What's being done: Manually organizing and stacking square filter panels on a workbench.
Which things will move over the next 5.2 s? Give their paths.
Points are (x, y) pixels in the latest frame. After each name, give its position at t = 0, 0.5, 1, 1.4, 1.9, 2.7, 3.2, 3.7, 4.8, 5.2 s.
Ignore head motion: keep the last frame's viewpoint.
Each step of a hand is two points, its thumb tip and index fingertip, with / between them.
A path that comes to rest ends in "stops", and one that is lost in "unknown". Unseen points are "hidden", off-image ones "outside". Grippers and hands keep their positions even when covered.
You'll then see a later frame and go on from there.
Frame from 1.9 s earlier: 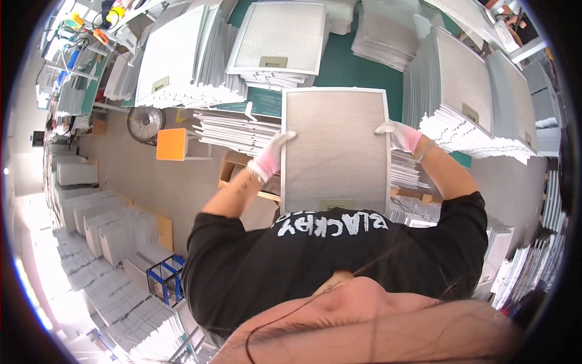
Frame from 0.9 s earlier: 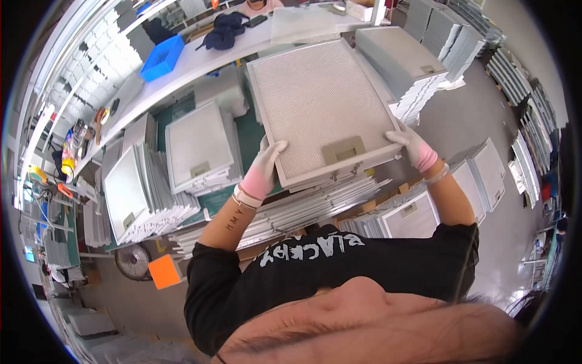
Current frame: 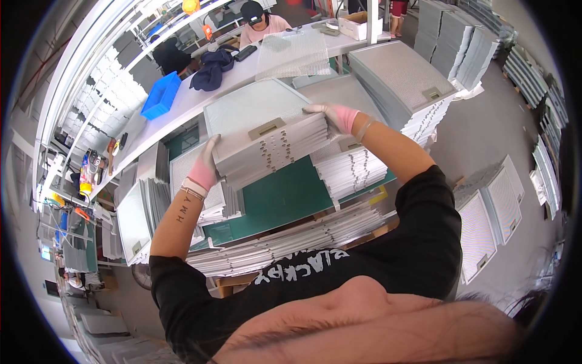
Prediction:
stack of metal mesh filter panels: (262, 123) (310, 104) (333, 99) (335, 98) (335, 97) (341, 99) stops
stack of metal mesh filter panels: (182, 173) (182, 173) (182, 173) (182, 173) (182, 173) (182, 173) (199, 183) (202, 184) (271, 213) (267, 203)
left hand: (218, 136)/(226, 136) (265, 120)/(276, 120) (299, 117)/(306, 113) (306, 121)/(305, 119) (304, 114)/(312, 115) (199, 232)/(198, 227) (193, 197)/(177, 196) (188, 193)/(191, 197) (247, 230)/(235, 210) (258, 228)/(251, 216)
right hand: (303, 107)/(304, 120) (359, 99)/(352, 104) (382, 103)/(376, 107) (381, 103)/(381, 101) (388, 110)/(384, 108) (317, 216)/(319, 200) (239, 203)/(249, 192) (224, 182)/(228, 180) (300, 203)/(296, 188) (299, 197)/(292, 186)

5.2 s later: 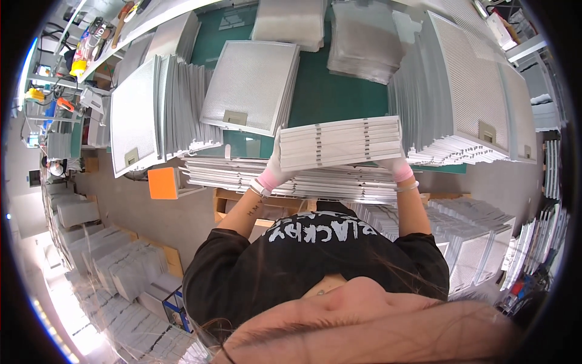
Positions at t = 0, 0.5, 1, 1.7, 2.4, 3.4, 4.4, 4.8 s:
stack of metal mesh filter panels: (340, 144) (335, 150) (334, 152) (336, 157) (333, 154) (344, 142) (355, 116) (353, 112)
left hand: (306, 162)/(305, 146) (299, 162)/(288, 130) (299, 168)/(293, 137) (301, 183)/(307, 162) (294, 172)/(283, 142) (315, 133)/(305, 131) (325, 107)/(315, 107) (287, 108)/(282, 100)
right hand: (369, 149)/(370, 134) (368, 161)/(380, 132) (361, 159)/(370, 131) (360, 160)/(367, 133) (363, 161)/(367, 135) (373, 160)/(382, 156) (378, 154)/(374, 156) (365, 152)/(375, 155)

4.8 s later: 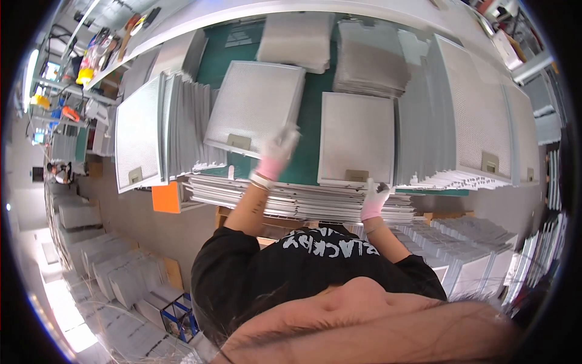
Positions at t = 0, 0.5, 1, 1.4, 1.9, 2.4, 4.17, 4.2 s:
stack of metal mesh filter panels: (254, 107) (259, 109) (266, 113) (267, 144) (326, 138) (352, 147) (360, 181) (360, 182)
left hand: (291, 134)/(286, 125) (235, 110)/(223, 113) (234, 118)/(234, 118) (238, 175)/(238, 159) (271, 170)/(270, 134) (306, 164)/(303, 132) (308, 194)/(321, 184) (307, 194)/(321, 184)
right hand: (367, 177)/(378, 180) (275, 119)/(300, 116) (292, 116)/(302, 114) (317, 173)/(323, 134) (375, 196)/(379, 171) (374, 176)/(377, 160) (382, 194)/(410, 155) (382, 194)/(410, 155)

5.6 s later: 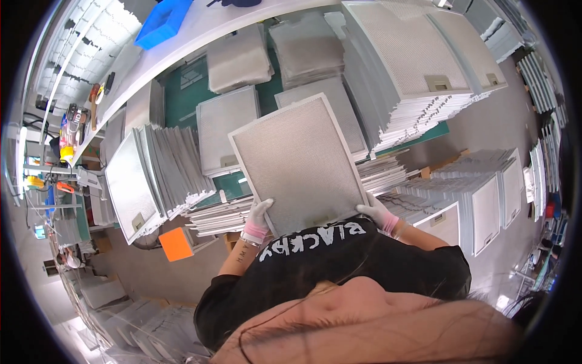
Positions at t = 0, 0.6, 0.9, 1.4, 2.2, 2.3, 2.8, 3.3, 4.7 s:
stack of metal mesh filter panels: (298, 168) (320, 114) (320, 118) (314, 112) (314, 112) (314, 112) hidden hidden hidden
metal mesh filter panel: (223, 127) (223, 127) (223, 127) (229, 132) (236, 127) (262, 118) (316, 114) (308, 103) (308, 103)
stack of metal mesh filter panels: hidden hidden hidden hidden hidden (190, 139) (190, 139) (211, 136) (136, 180)
left hand: (272, 198)/(277, 187) (291, 129)/(289, 125) (295, 130)/(285, 127) (213, 157)/(199, 154) (215, 174)/(211, 166) (240, 170)/(236, 161) (291, 152)/(285, 146) (227, 142)/(211, 139) (206, 160)/(213, 152)
right hand: (355, 202)/(354, 184) (365, 136)/(366, 137) (362, 144)/(369, 143) (345, 180)/(346, 172) (329, 154)/(327, 141) (335, 142)/(338, 121) (358, 132)/(366, 115) (254, 138)/(261, 118) (267, 131)/(280, 97)

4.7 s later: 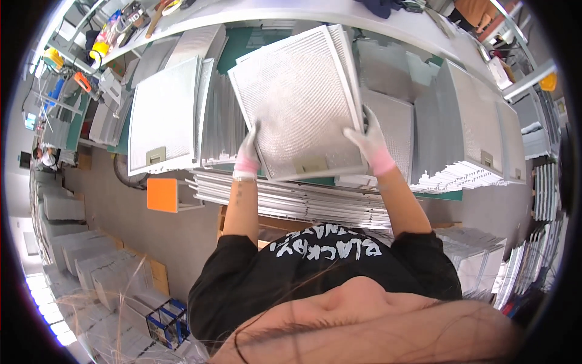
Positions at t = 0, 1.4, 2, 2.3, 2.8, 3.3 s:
stack of metal mesh filter panels: (298, 105) (464, 144) (432, 154) (434, 155) (440, 160) (446, 162)
left hand: (257, 126)/(265, 122) (337, 183)/(319, 106) (333, 200)/(320, 117) (337, 192)/(335, 129) (340, 188)/(366, 164) (342, 186)/(366, 177)
right hand: (344, 129)/(362, 106) (435, 167)/(438, 143) (445, 179)/(442, 148) (444, 178)/(440, 148) (440, 170)/(436, 149) (440, 172)/(436, 148)

